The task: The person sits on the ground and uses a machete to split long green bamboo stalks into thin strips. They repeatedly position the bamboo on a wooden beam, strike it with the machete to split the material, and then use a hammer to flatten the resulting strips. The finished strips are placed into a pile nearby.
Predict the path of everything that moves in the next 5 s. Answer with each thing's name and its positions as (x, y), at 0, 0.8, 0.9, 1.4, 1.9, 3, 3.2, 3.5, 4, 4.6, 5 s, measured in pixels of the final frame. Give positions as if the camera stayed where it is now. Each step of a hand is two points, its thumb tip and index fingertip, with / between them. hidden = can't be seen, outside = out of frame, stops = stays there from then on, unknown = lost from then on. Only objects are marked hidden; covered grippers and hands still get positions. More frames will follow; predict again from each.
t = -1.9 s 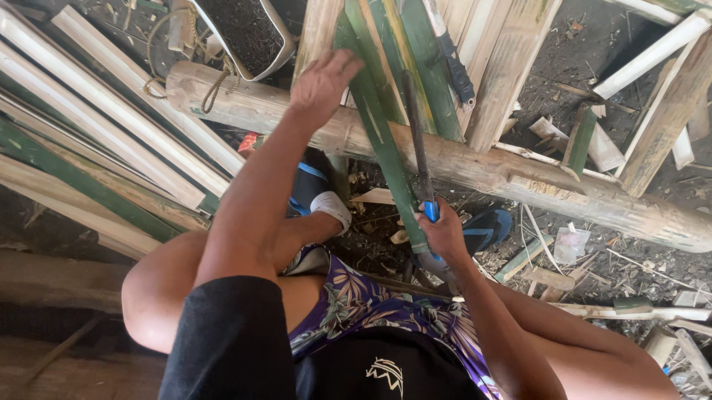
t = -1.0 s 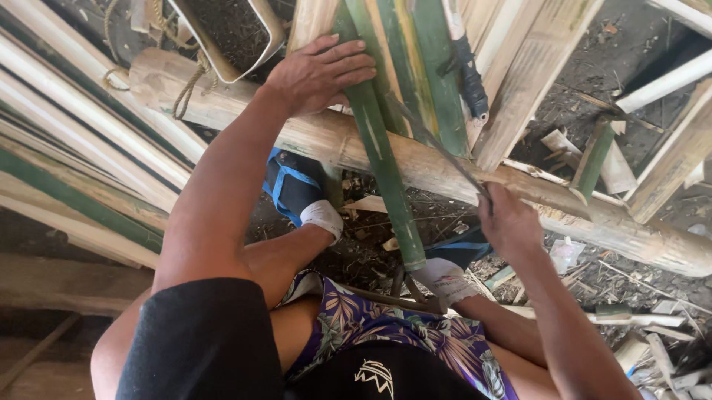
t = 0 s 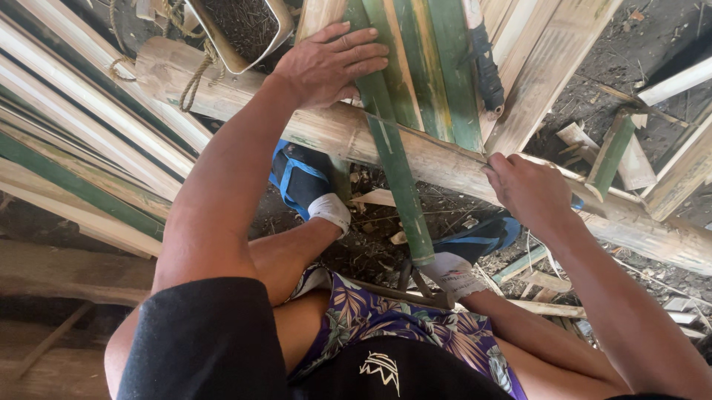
machete with blue handle: (456, 150) (569, 166) (646, 184) (621, 220) (638, 215) (591, 202) (571, 204) (602, 210) (584, 206) (616, 209) (584, 196)
long green bamboo strip: (397, 167) (393, 165) (423, 157) (596, 189) (600, 172) (579, 168) (588, 167) (614, 121) stops
left hand: (359, 97)/(385, 60) (361, 95)/(391, 63) (380, 118)/(402, 75) (553, 266)/(533, 244) (552, 260)/(526, 246) (537, 249)/(516, 235) (548, 255)/(527, 242) (544, 256)/(539, 238) (549, 247)/(539, 241) (546, 247)/(538, 241) (552, 248)/(542, 243)
right hand: (484, 173)/(498, 171) (586, 224)/(606, 216) (630, 254)/(661, 237) (585, 293)/(604, 289) (619, 292)/(629, 288) (579, 270)/(593, 267) (570, 266)/(589, 265) (582, 288)/(603, 282) (574, 283)/(590, 282) (592, 295)/(608, 295) (576, 274)/(591, 272)

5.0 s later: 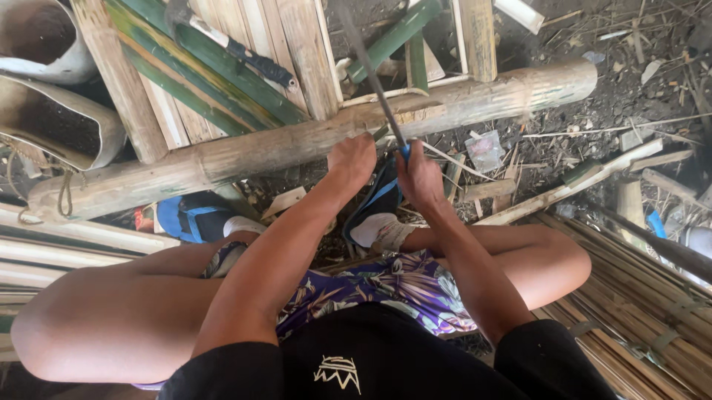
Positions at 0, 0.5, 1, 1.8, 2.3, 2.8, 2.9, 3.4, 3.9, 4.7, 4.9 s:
machete with blue handle: (380, 98) (383, 97) (391, 97) (357, 94) (351, 92) (337, 88) (317, 78) (325, 94) stops
claw hammer with black wrapped grip: (228, 43) (228, 43) (228, 43) (228, 43) (228, 43) (228, 43) (228, 43) (220, 73) (270, 137) (231, 147) (223, 144)
short green bamboo piece: (378, 133) (379, 133) (379, 138) (176, 110) (167, 116) (161, 114) (153, 112) (154, 119) (154, 119) (151, 109) (152, 110)
left hand: (366, 147)/(364, 149) (366, 147)/(365, 148) (365, 149)/(362, 147) (188, 132)/(216, 114) (171, 134)/(194, 122) (175, 141)/(193, 121) (170, 141)/(190, 119) (82, 145)/(91, 147) (74, 122)/(74, 119) (192, 143)/(187, 138) (195, 143)/(189, 137)
right hand: (400, 155)/(413, 146) (399, 152)/(413, 142) (400, 151)/(414, 145) (365, 140)/(376, 114) (350, 132)/(362, 106) (322, 112)/(335, 97) (292, 95)/(296, 74) (227, 110)/(218, 75) (268, 163)/(269, 142) (235, 172)/(211, 136) (232, 171)/(204, 134)

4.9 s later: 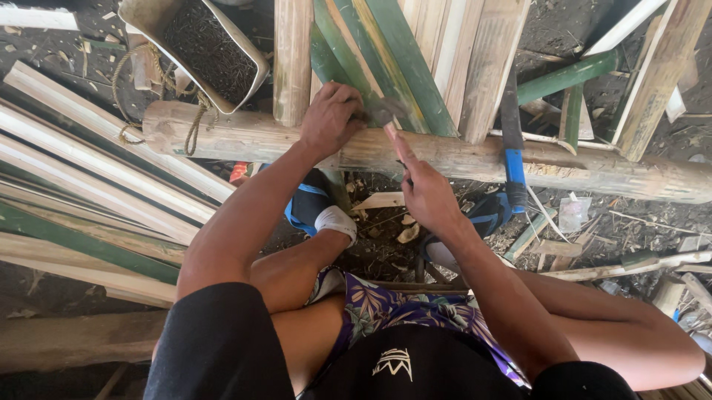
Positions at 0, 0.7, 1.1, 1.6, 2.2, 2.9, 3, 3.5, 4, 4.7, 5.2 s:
claw hammer with black wrapped grip: (397, 141) (398, 137) (394, 133) (425, 115) (409, 122) (405, 146) (405, 148) (356, 124) (337, 112) (346, 81) (366, 71)
left hand: (363, 127)/(359, 118) (354, 125)/(356, 112) (335, 118)/(351, 96) (334, 117)/(352, 96) (334, 114)/(353, 91) (228, 61)/(229, 61) (238, 64)/(240, 64) (221, 43)/(214, 36) (261, 22)/(267, 12) (309, 44)/(303, 34) (324, 66)/(301, 22)
right hand: (406, 177)/(405, 132) (407, 176)/(406, 126) (402, 168)/(403, 122) (414, 163)/(425, 119) (412, 165)/(413, 123) (406, 176)/(408, 137) (406, 174)/(408, 136) (380, 160)/(352, 122) (356, 141)/(341, 103) (347, 107)/(352, 87) (357, 106)/(360, 93)

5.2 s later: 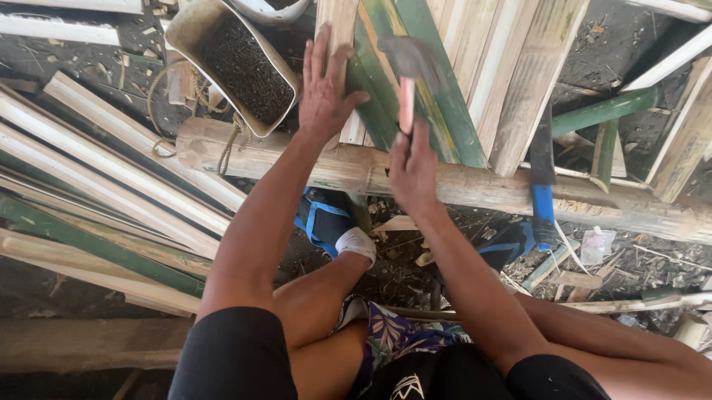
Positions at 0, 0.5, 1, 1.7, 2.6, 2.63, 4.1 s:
claw hammer with black wrapped grip: (406, 100) (386, 104) (402, 97) (470, 93) stops
long green bamboo strip: (603, 111) (603, 111) (603, 111) (629, 111) (677, 181) (684, 195) (584, 233)
short green bamboo piece: (369, 100) (372, 104) (371, 102) (388, 112) stops
left hand: (363, 93)/(345, 49) (370, 92)/(315, 34) (368, 93)/(307, 37) (359, 94)/(305, 37) (519, 135)/(533, 116) (551, 146)/(567, 131) (431, 152)/(420, 138)
right hand: (398, 139)/(401, 125) (392, 129)/(401, 115) (392, 126)/(400, 109) (572, 123)/(583, 111) (696, 193)/outside (694, 211)/(708, 207) (535, 200)/(542, 185)

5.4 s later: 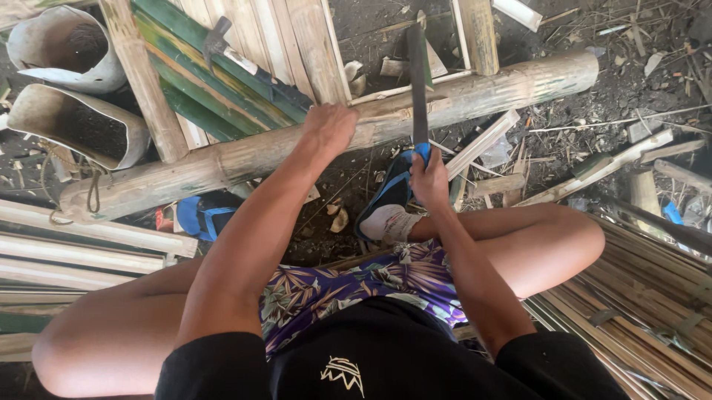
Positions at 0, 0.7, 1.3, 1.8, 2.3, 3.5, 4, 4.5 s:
machete with blue handle: (419, 111) (425, 95) (383, 103) (384, 104) (383, 103) (381, 102) (271, 119) (238, 113)
short pale bamboo piece: (362, 112) (384, 113) (383, 112) (383, 114) (380, 116) (338, 146) (224, 159) (200, 148)
left hand: (340, 128)/(347, 127) (362, 126)/(357, 132) (365, 128)/(363, 134) (363, 129)/(360, 135) (364, 122)/(363, 129) (341, 148)/(334, 150) (222, 163)/(225, 162) (184, 155)/(179, 148)
right hand: (415, 156)/(422, 158) (425, 144)/(434, 135) (405, 148)/(418, 138) (407, 146)/(422, 133) (400, 144)/(413, 133) (394, 149)/(411, 137) (272, 173)/(279, 167) (223, 161)/(232, 156)

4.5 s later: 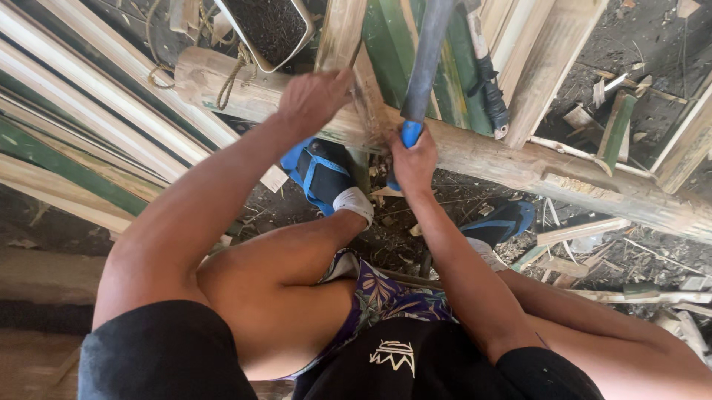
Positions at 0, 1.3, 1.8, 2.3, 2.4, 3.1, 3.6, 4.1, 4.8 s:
machete with blue handle: (423, 78) (462, 102) (455, 137) (450, 133) (449, 132) (433, 125) (453, 134) (646, 186) (679, 230)
short pale bamboo piece: (368, 98) (370, 101) (369, 105) (367, 107) (367, 106) (367, 108) (370, 105) (430, 115) (569, 199)
left hand: (348, 95)/(345, 82) (345, 77)/(376, 73) (343, 82)/(375, 74) (344, 77)/(373, 73) (344, 77)/(372, 73) (339, 79)/(370, 76) (348, 72)/(376, 72) (406, 129)/(413, 91) (547, 224)/(536, 211)
right hand: (390, 132)/(400, 131) (454, 166)/(467, 159) (490, 163)/(495, 153) (486, 157)/(491, 146) (484, 157)/(488, 145) (469, 145)/(478, 138) (488, 155)/(501, 150) (608, 238)/(634, 226) (615, 284)/(642, 275)

